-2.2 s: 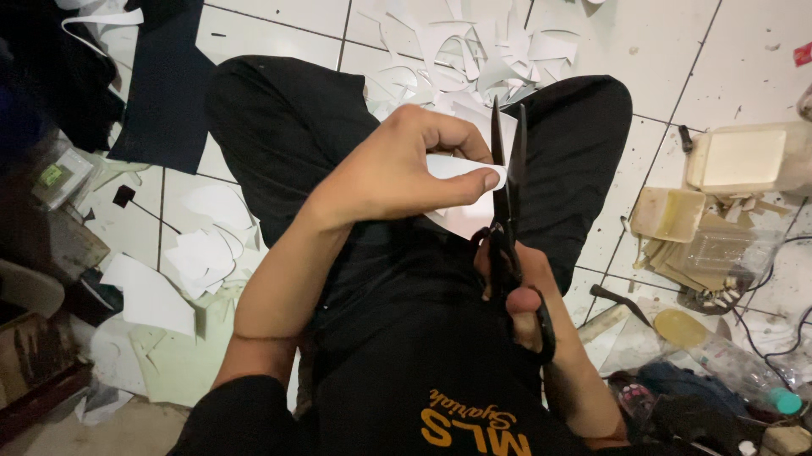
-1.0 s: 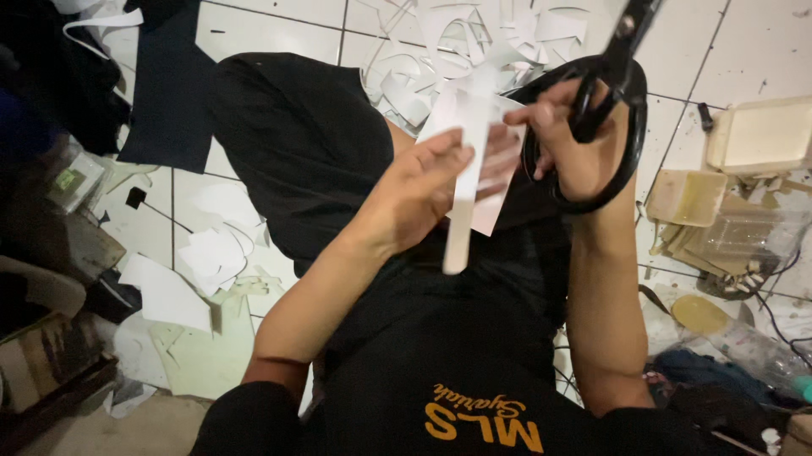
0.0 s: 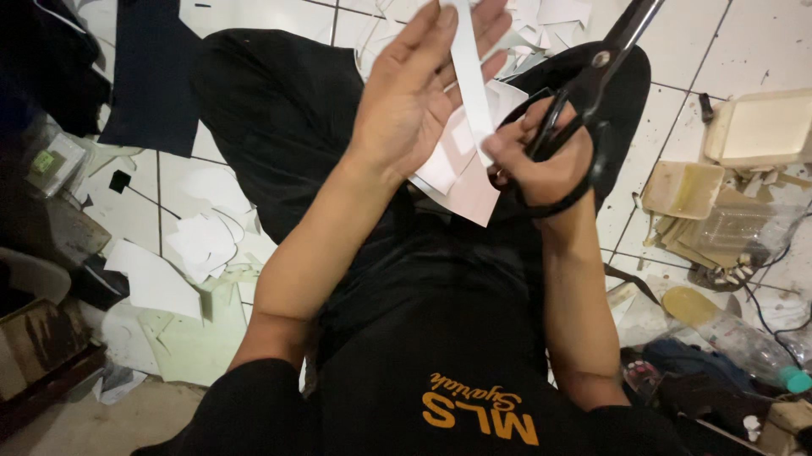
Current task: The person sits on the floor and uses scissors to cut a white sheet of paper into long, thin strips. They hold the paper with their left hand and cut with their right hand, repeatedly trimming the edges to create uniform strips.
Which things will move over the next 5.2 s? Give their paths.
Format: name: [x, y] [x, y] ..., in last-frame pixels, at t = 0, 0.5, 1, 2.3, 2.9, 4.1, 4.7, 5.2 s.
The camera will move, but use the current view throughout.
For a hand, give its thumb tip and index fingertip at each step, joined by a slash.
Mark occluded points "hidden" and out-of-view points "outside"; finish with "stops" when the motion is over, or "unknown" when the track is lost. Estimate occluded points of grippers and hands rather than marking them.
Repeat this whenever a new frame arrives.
large black scissors: [590, 79] [575, 101] [563, 125] [590, 126] [634, 110] [627, 39] [492, 213] [492, 212]
narrow white paper strip: [469, 79] hidden hidden outside stops
white paper piece with traced strip outline: [457, 142] [457, 142] [440, 107] [437, 55] [422, 71] [447, 46] [453, 24] [459, 28]
left hand: [447, 18]/[463, 1] outside [423, 105]/[413, 96] [455, 119]/[450, 79] [438, 102]/[425, 49] [463, 138]/[474, 91] [464, 130]/[472, 31] [473, 143]/[483, 47]
right hand: [494, 142]/[528, 127] [508, 136]/[527, 139] [524, 158]/[538, 168] [484, 147]/[517, 154] [504, 158]/[548, 154] [602, 55]/[597, 68] [497, 286]/[470, 239] [497, 288]/[479, 263]

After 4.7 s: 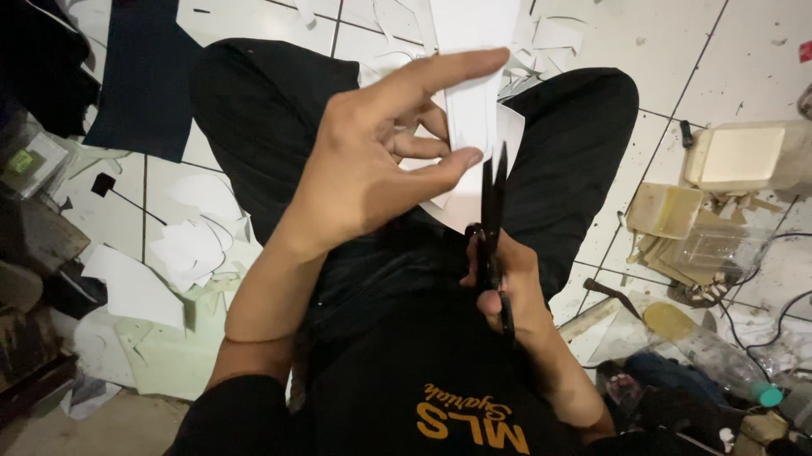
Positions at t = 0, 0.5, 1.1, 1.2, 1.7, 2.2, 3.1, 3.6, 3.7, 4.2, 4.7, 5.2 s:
large black scissors: [491, 231] [492, 230] [498, 233] [500, 236] [502, 228] [503, 226] [501, 236] [500, 238] [500, 238] [495, 237] [500, 240] [505, 239]
white paper piece with traced strip outline: [475, 57] [481, 60] [490, 61] [491, 61] [499, 62] [501, 61] [502, 51] [503, 52] [502, 53] [496, 69] [500, 89] [497, 100]
left hand: [475, 154]/[490, 62] [482, 166]/[499, 78] [489, 176]/[506, 82] [488, 177]/[505, 84] [495, 179]/[516, 85] [496, 180]/[517, 87] [489, 178]/[511, 78] [488, 175]/[511, 76] [488, 176]/[509, 75] [488, 158]/[497, 54] [490, 170]/[501, 74] [492, 169]/[500, 72]
right hand: [498, 303]/[467, 255] [499, 307]/[477, 279] [511, 315]/[483, 286] [517, 319]/[481, 292] [521, 312]/[484, 280] [516, 311]/[487, 285] [504, 308]/[485, 287] [506, 315]/[483, 287] [505, 313]/[484, 289] [498, 313]/[481, 285] stops

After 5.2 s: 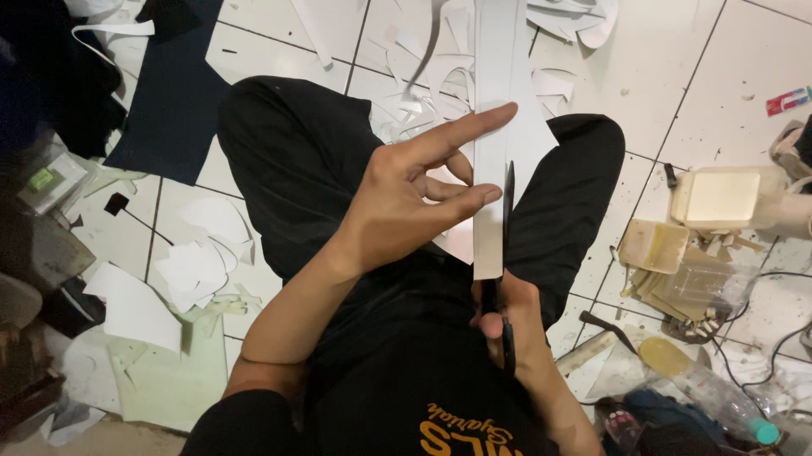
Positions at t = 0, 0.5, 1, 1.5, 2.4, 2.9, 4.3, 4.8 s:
large black scissors: [505, 263] [502, 267] [502, 264] [504, 259] [507, 252] [511, 245] [517, 247] [517, 239]
white paper piece with traced strip outline: [501, 137] [497, 133] [493, 137] [494, 157] [492, 172] [495, 181] [488, 251] [458, 241]
left hand: [496, 195]/[503, 114] [494, 179]/[497, 97] [492, 186]/[495, 96] [495, 189]/[500, 110] [495, 191]/[494, 108] [495, 196]/[498, 115] [506, 192]/[480, 220] [510, 193]/[509, 198]
right hand: [497, 330]/[482, 308] [492, 326]/[484, 312] [491, 321]/[483, 311] [492, 320]/[475, 300] [491, 318]/[477, 304] [491, 294]/[469, 282] [503, 314]/[467, 268] [524, 323]/[474, 280]

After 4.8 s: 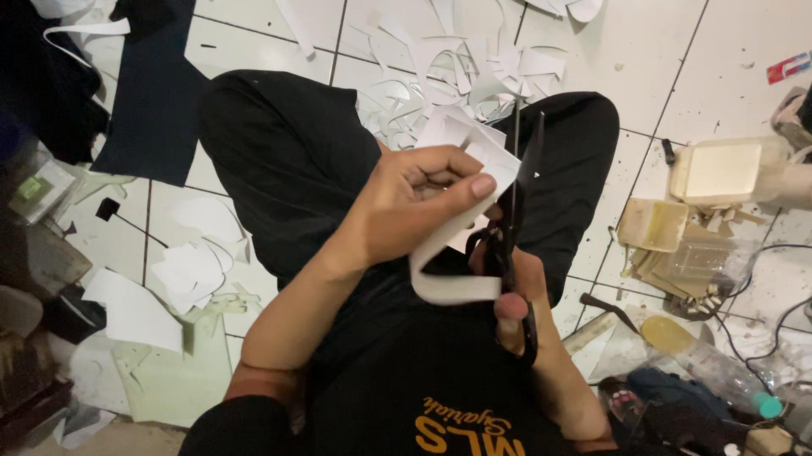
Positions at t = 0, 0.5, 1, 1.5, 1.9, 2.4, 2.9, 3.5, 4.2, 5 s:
large black scissors: [510, 228] [505, 238] [504, 249] [501, 248] [510, 221] [496, 215] [504, 228] [502, 229] [503, 235] [498, 240]
white paper piece with traced strip outline: [447, 234] [437, 179] [440, 170] [437, 162] [480, 109] [440, 68] [478, 70] [497, 67] [499, 62] [494, 69]
left hand: [497, 183]/[498, 188] [479, 168]/[486, 169] [483, 174]/[473, 187] [474, 172]/[461, 184] [468, 119]/[459, 77] [497, 158]/[477, 118] [498, 180]/[489, 118] [495, 180]/[499, 108] [497, 202]/[501, 116] [487, 190]/[493, 100]
right hand: [518, 315]/[469, 271] [487, 308]/[479, 294] [541, 331]/[495, 308] [539, 323]/[499, 316] [541, 285]/[478, 293] [493, 291]/[461, 253] [514, 320]/[472, 281] [510, 315]/[481, 289] [504, 324]/[480, 293] [498, 320]/[480, 293]

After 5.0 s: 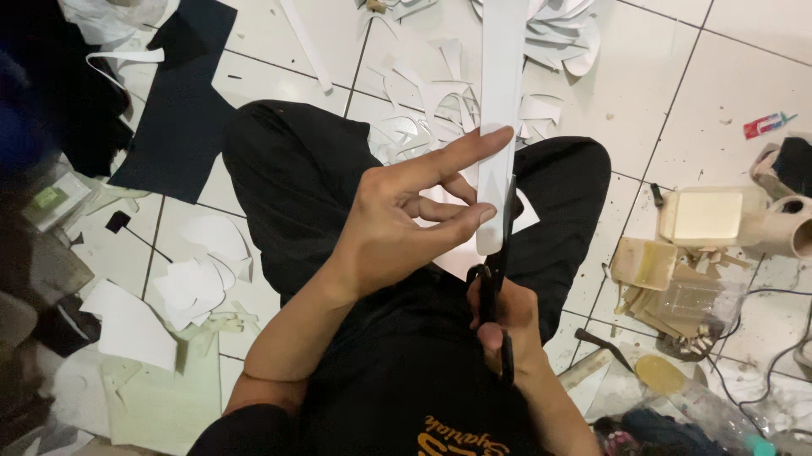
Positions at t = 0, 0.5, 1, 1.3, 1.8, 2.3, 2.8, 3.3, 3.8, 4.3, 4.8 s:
large black scissors: [497, 266] [495, 273] [496, 273] [501, 274] [496, 274] [502, 273] [504, 262] [501, 263] [506, 257] [511, 251] [506, 258]
white paper piece with traced strip outline: [500, 114] [500, 115] [491, 127] [496, 147] [484, 160] [489, 178] [490, 199] [487, 206] [492, 212] [496, 219] [484, 251]
left hand: [491, 216]/[499, 139] [489, 200]/[496, 126] [489, 207]/[494, 132] [489, 198]/[499, 129] [485, 196]/[487, 112] [487, 196]/[492, 130] [492, 208]/[496, 137] [488, 195]/[488, 117] [492, 214]/[494, 137] [497, 234]/[503, 159] [495, 194]/[477, 209]
right hand: [497, 339]/[479, 317] [488, 335]/[478, 318] [479, 321]/[478, 316] [489, 332]/[475, 315] [481, 327]/[476, 315] [485, 323]/[476, 308] [486, 325]/[472, 303] [483, 325]/[477, 311] [485, 299]/[481, 306] [488, 307]/[482, 298] [500, 329]/[467, 291]

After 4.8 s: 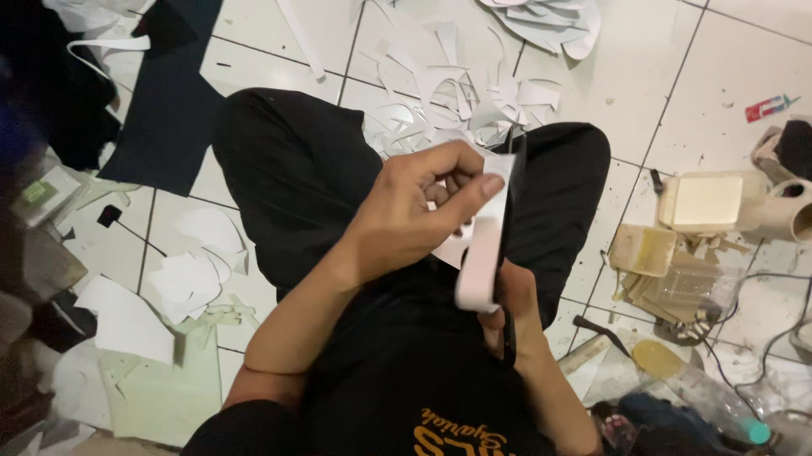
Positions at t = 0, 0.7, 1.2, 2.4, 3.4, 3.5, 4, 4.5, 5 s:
large black scissors: [505, 247] [498, 237] [502, 237] [495, 246] [555, 227] [554, 226] [534, 217] [574, 167] [576, 162]
white paper piece with traced strip outline: [482, 241] [465, 196] [466, 188] [446, 177] hidden hidden hidden hidden hidden
wide white paper sheet: hidden hidden hidden [445, 188] [445, 188] [445, 188] [452, 184] [508, 147] [469, 145]
left hand: [493, 181]/[474, 197] [488, 172]/[480, 183] [496, 181]/[489, 197] [470, 192]/[462, 197] unknown
right hand: [500, 320]/[466, 281] [516, 314]/[479, 296] [519, 316]/[478, 294] [531, 313]/[499, 313] [557, 246]/[529, 273] [556, 252]/[530, 271] [509, 247]/[519, 258] [532, 199]/[533, 186] [491, 214]/[536, 207]

